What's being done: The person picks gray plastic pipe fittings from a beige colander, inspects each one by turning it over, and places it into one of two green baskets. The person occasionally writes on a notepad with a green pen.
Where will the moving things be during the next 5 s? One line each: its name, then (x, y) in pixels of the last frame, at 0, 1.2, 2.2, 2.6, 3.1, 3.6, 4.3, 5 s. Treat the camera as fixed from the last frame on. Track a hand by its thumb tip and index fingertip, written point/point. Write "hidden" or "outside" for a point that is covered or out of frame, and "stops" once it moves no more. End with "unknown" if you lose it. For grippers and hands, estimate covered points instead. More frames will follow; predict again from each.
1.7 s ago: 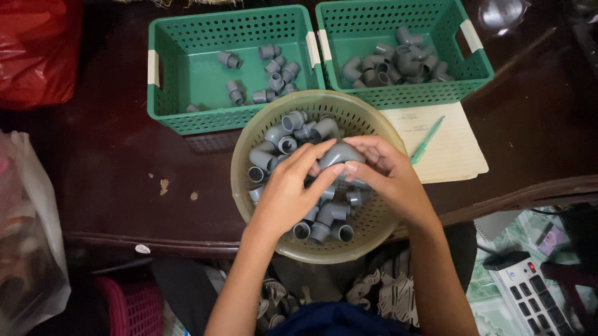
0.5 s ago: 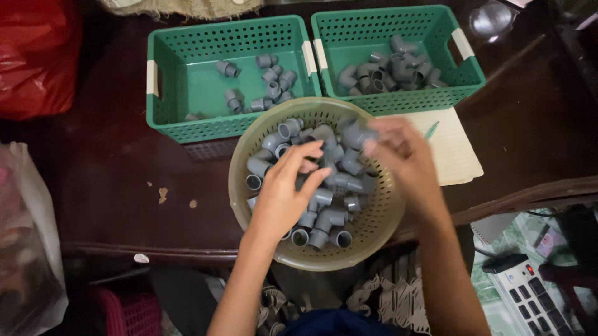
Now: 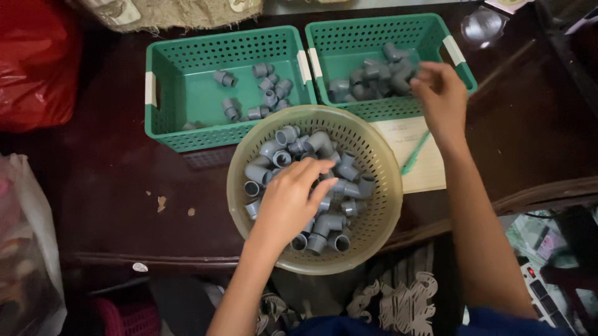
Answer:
green pen: (416, 152) (476, 106) (468, 126) (422, 152) stops
gray straight threaded pipe adapter: (351, 207) (351, 207) (351, 207) (351, 207) (351, 207) (346, 200) (337, 189) (335, 183)
left hand: (334, 180)/(332, 166) (440, 217)/(424, 187) (438, 213)/(424, 189) (430, 240)/(431, 221) (426, 324)/(431, 304) (367, 247)/(374, 230) (354, 196)/(349, 170) (343, 190)/(343, 162)
right hand: (415, 80)/(419, 67) (434, 119)/(434, 127) (435, 121)/(439, 126) (443, 144)/(433, 129) (358, 210)/(348, 201) (346, 217)/(345, 205) (351, 170)/(348, 167) (351, 171)/(331, 168)

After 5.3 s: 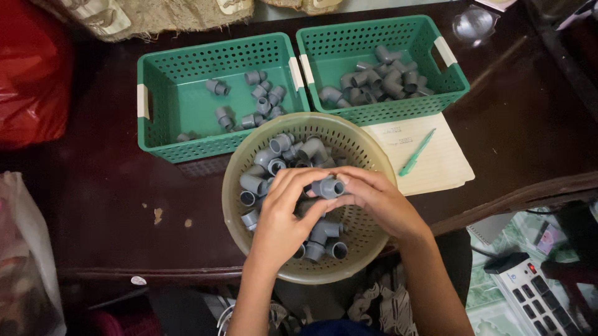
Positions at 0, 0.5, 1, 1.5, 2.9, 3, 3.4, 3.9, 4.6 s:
left hand: (333, 201)/(329, 175) (331, 200)/(328, 173) (327, 198)/(324, 171) (322, 197)/(319, 171) stops
right hand: (338, 176)/(317, 174) (339, 179)/(323, 174) (342, 179)/(322, 170) (344, 179)/(326, 171) (333, 183)/(325, 173) (331, 184)/(323, 173) (331, 184)/(321, 170) (339, 177)/(326, 171) (341, 181)/(330, 173)

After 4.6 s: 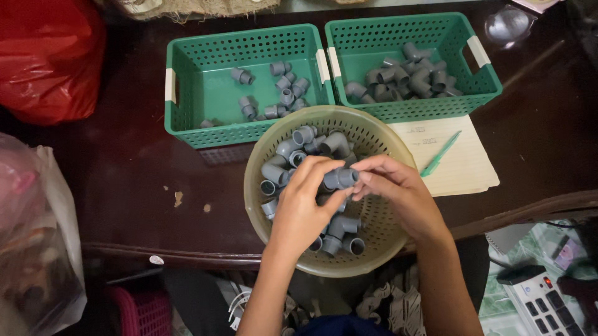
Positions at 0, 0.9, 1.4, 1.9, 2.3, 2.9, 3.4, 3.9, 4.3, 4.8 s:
gray straight threaded pipe adapter: (340, 178) (345, 178) (341, 182) (344, 179) (345, 175) (349, 183) (350, 186) (347, 187) (343, 186) (345, 181)
left hand: (348, 192)/(343, 164) (350, 190)/(350, 160) (335, 189)/(352, 165) (348, 188)/(347, 156) (349, 189)/(343, 163) (356, 196)/(352, 164) (354, 196)/(357, 168) (340, 192)/(356, 175) (331, 188)/(354, 172) (343, 193)/(351, 167)
right hand: (365, 176)/(354, 167) (358, 175)/(345, 165) (357, 186)/(352, 164) (359, 179)/(357, 173) (358, 174)/(349, 187) (358, 181)/(340, 179) (360, 184)/(339, 170) (357, 187)/(345, 162) (355, 188)/(352, 164) (356, 183)/(356, 169)

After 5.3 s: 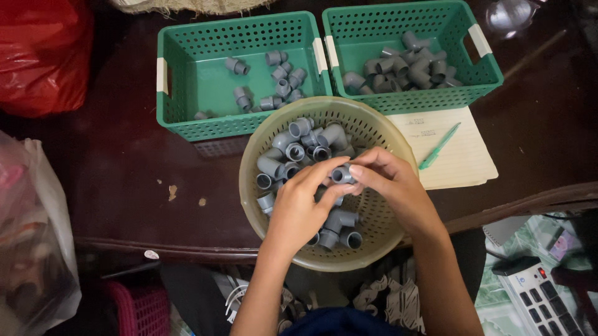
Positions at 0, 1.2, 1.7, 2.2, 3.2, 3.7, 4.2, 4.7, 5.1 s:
right hand: (357, 168)/(355, 167) (370, 155)/(359, 153) (366, 167)/(359, 162) (361, 163)/(349, 161) (356, 170)/(348, 157) (359, 160)/(348, 155) (361, 165)/(347, 157) (363, 171)/(350, 158) (360, 173)/(348, 154)

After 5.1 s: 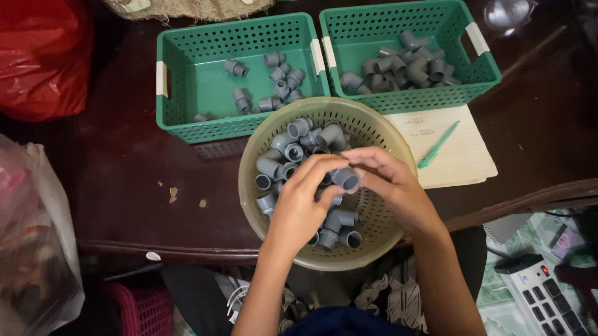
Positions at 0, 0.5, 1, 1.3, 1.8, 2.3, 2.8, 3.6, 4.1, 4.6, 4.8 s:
gray straight threaded pipe adapter: (345, 178) (337, 175) (340, 171) (341, 171) (342, 171) (340, 170) stops
left hand: (344, 187)/(351, 162) (341, 184)/(345, 160) (350, 183)/(341, 154) stops

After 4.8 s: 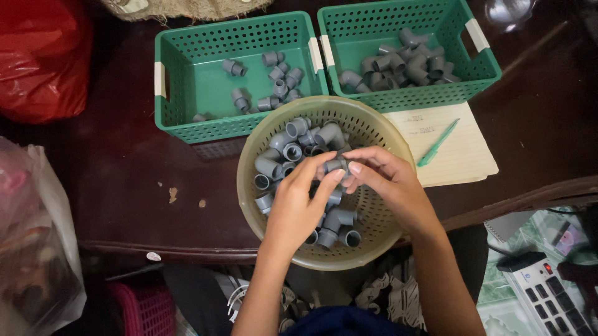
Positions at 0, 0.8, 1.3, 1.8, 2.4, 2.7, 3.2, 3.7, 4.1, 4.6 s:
green pen: (437, 143) (437, 143) (437, 143) (437, 143) (437, 143) (437, 143) (437, 143) (437, 143) (437, 143) (469, 131)
gray straight threaded pipe adapter: (336, 167) (337, 167) (335, 167) (337, 167) (340, 166) (340, 166) (340, 168) (334, 151) (274, 123) (212, 94)
left hand: (340, 175)/(335, 153) (341, 177)/(336, 151) (341, 174)/(336, 152) (341, 176)/(336, 152) (340, 175)/(332, 151) (340, 177)/(333, 153) (340, 179)/(337, 158) (343, 164)/(332, 138) (269, 81)/(251, 63) (478, 287)/(486, 281)
right hand: (355, 165)/(346, 155) (354, 167)/(347, 155) (352, 167)/(345, 154) (354, 168)/(347, 156) (351, 174)/(348, 154) (351, 176)/(351, 156) (350, 178)/(348, 158) (361, 163)/(363, 143) (439, 155)/(444, 147) (476, 128)/(464, 110)

